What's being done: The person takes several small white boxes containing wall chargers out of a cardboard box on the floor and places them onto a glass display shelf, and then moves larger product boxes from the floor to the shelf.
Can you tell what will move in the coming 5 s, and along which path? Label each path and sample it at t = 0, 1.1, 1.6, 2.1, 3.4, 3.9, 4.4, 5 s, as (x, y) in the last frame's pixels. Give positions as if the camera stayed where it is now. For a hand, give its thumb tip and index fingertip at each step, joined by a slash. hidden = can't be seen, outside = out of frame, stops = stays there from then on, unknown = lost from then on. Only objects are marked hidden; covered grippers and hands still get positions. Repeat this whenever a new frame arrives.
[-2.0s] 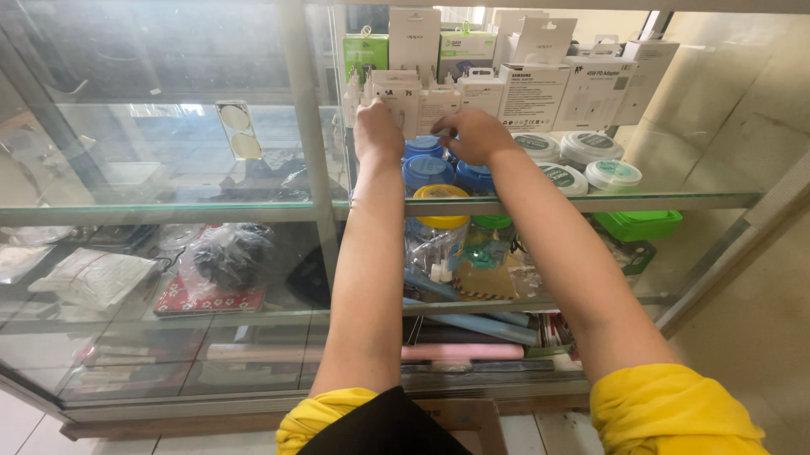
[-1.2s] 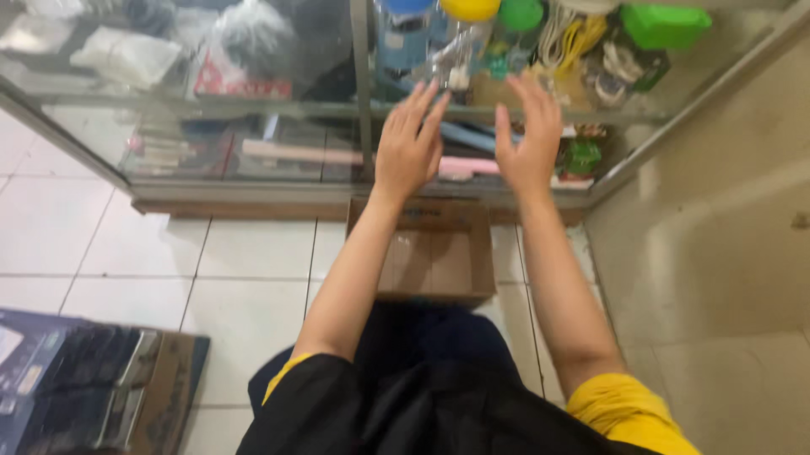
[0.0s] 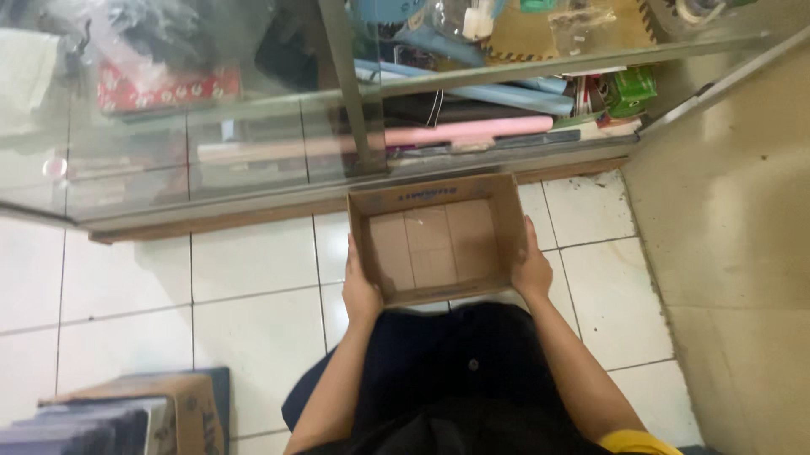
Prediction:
open Summit cardboard box: (437, 240) (442, 221) (480, 225) (485, 295) outside outside outside outside
left hand: (363, 285)/(348, 236) (375, 229)/(343, 199) (407, 225)/(384, 191) (374, 286)/(380, 234) outside outside outside outside
right hand: (520, 252)/(529, 218) (529, 219)/(523, 189) (571, 215)/(576, 182) (579, 380)/(600, 353) outside outside outside outside

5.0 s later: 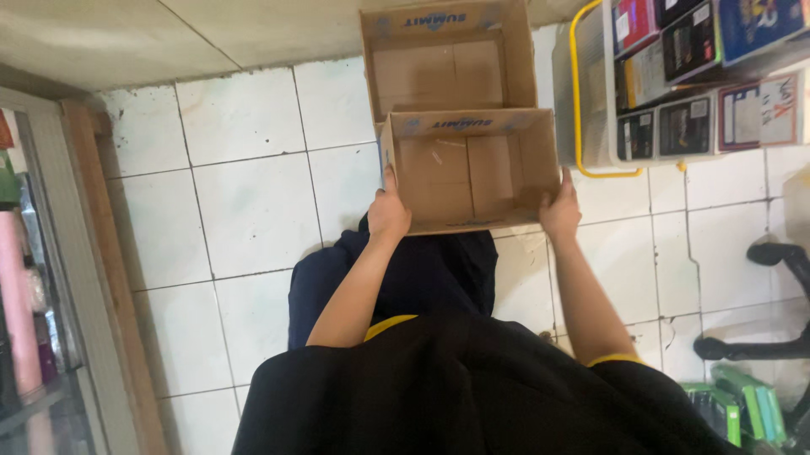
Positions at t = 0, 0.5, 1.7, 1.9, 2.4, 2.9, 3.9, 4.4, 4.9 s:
open Summit cardboard box: (470, 171) (474, 182) (479, 220) (481, 218) (482, 220) (459, 236) stops
left hand: (402, 207)/(385, 166) (424, 206)/(414, 172) (386, 247)/(383, 239) (389, 253)/(385, 245) (390, 260)/(390, 250) (473, 175)/(456, 175) (431, 155)/(428, 150) (380, 154)/(382, 153) (492, 91)/(480, 92)
right hand: (545, 196)/(559, 170) (461, 235)/(461, 226) (488, 266)/(536, 221) (491, 262)/(533, 219) (489, 260)/(527, 226) (578, 250)/(572, 242) (673, 277)/(663, 278) (717, 255)/(680, 251) (722, 290)/(661, 276)

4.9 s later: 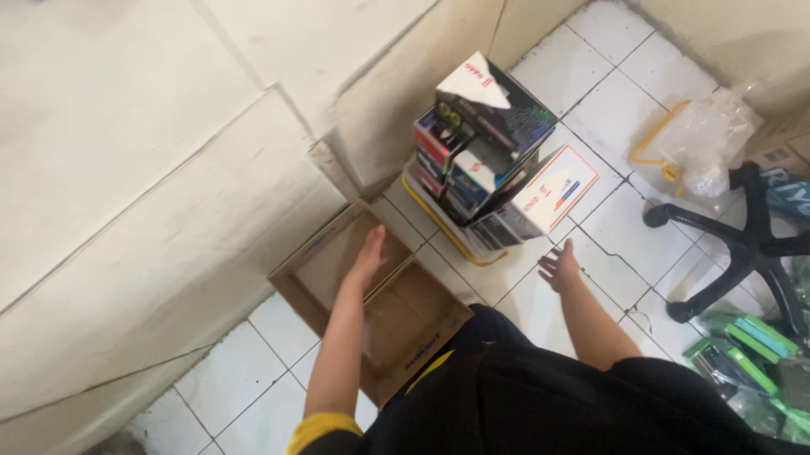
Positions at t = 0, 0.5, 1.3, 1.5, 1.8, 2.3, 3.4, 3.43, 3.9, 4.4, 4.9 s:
yellow-handled plastic bin of product boxes: (466, 209) (465, 241) (470, 244) (467, 245) (476, 242) (479, 249) (480, 257) (480, 257) (482, 251) (441, 249) (385, 302)
black OPPO II box: (494, 107) (478, 159) (480, 161) (478, 165) (483, 185) (482, 210) (482, 211) (481, 211) (493, 197) (433, 170) (332, 238)
red and white Redmi III box: (434, 136) (421, 185) (422, 197) (421, 208) (433, 234) (437, 260) (432, 263) (431, 263) (430, 262) (388, 261) (339, 324)
blue and white VIVO I box: (473, 177) (457, 228) (467, 236) (472, 240) (490, 252) (496, 272) (493, 282) (492, 282) (510, 275) (478, 245) (419, 271)
left hand: (379, 229)/(377, 227) (403, 168)/(405, 170) (412, 178)/(412, 180) (411, 187)/(408, 190) (414, 195)/(411, 195) (418, 222)/(414, 226) (420, 210)/(414, 213) (420, 209)/(412, 213) (415, 209)/(413, 214) (349, 214)/(355, 214) (291, 312)/(289, 321)
right hand: (570, 231)/(548, 243) (537, 238)/(519, 239) (551, 221)/(532, 219) (559, 213)/(539, 212) (574, 202)/(554, 202) (569, 205)/(550, 208) (551, 226)/(543, 217) (552, 226)/(545, 217) (572, 208)/(564, 199) (513, 167)/(501, 160) (419, 193)/(406, 188)

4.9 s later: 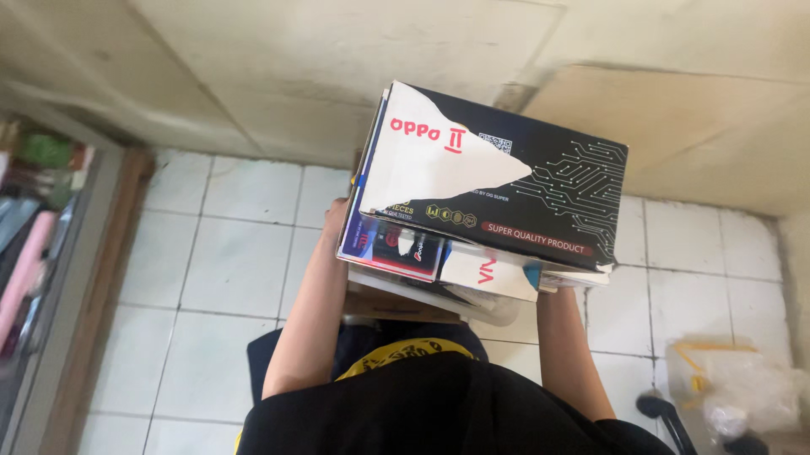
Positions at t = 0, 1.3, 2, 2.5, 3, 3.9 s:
yellow-handled plastic bin of product boxes: (443, 265) (251, 348) (173, 414) (186, 412) (182, 419) (167, 441)
black OPPO II box: (494, 177) (214, 258) (127, 398) (152, 416) (157, 443) (119, 454)
red and white Redmi III box: (395, 246) (213, 360) (179, 452) outside outside outside
blue and white VIVO I box: (491, 270) (284, 318) (190, 398) (203, 400) (198, 416) (169, 430)
left hand: (367, 201)/(356, 206) (123, 343)/(150, 356) outside outside outside outside
right hand: (563, 212)/(554, 197) (255, 233)/(240, 218) (105, 362)/(92, 357) (119, 352)/(123, 369) (99, 354)/(107, 369) (96, 339)/(115, 338)

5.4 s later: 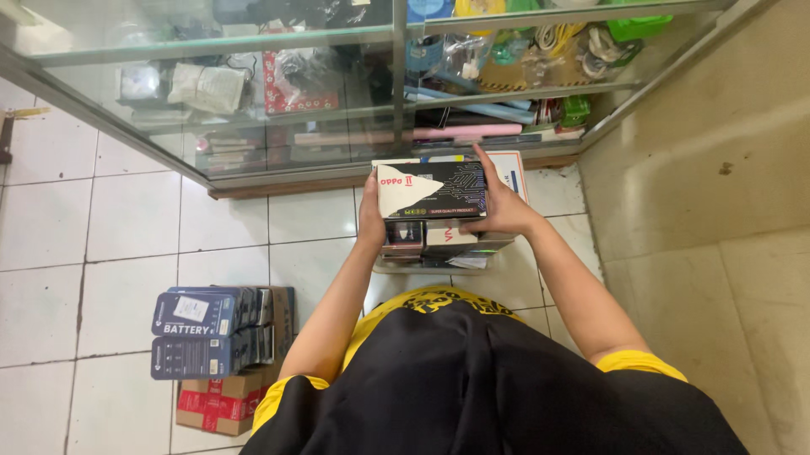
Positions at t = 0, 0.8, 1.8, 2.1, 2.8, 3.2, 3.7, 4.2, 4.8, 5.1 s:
black OPPO II box: (430, 190) outside outside outside outside outside outside stops
left hand: (369, 182)/(380, 168) outside outside outside outside outside outside (518, 88)/(531, 32) (430, 219)/(390, 190) (437, 227)/(391, 196)
right hand: (463, 233)/(477, 145) (603, 0)/outside outside outside outside outside outside (546, 71)/(564, 34) (440, 237)/(469, 190) (437, 231)/(469, 194)

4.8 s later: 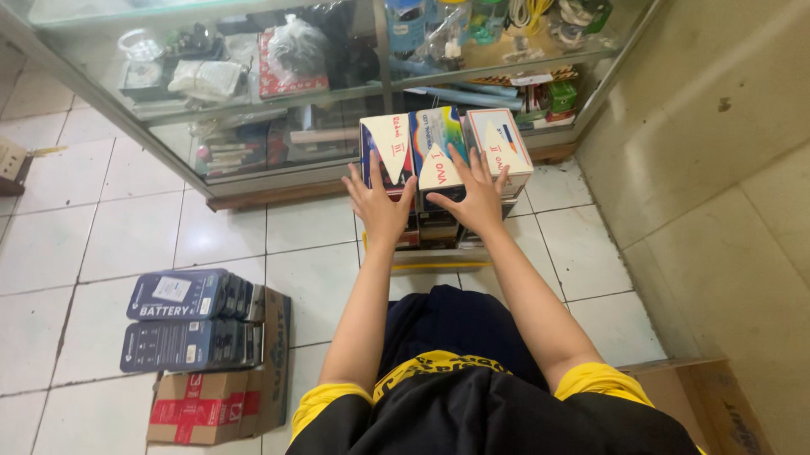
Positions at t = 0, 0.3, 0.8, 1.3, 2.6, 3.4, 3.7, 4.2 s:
red and white Redmi III box: (389, 152) (389, 152) (387, 156) (381, 158) (448, 44) outside outside outside
blue and white VIVO I box: (440, 149) (440, 149) (444, 148) (432, 148) (541, 32) outside outside outside
left hand: (415, 181)/(372, 152) (422, 187)/(373, 158) (416, 196)/(370, 167) (408, 198)/(361, 172) (477, 107)/(417, 53) outside outside outside
right hand: (426, 199)/(451, 148) (424, 195)/(452, 151) (422, 200)/(456, 160) (420, 194)/(445, 154) (498, 85)/(531, 43) outside outside outside

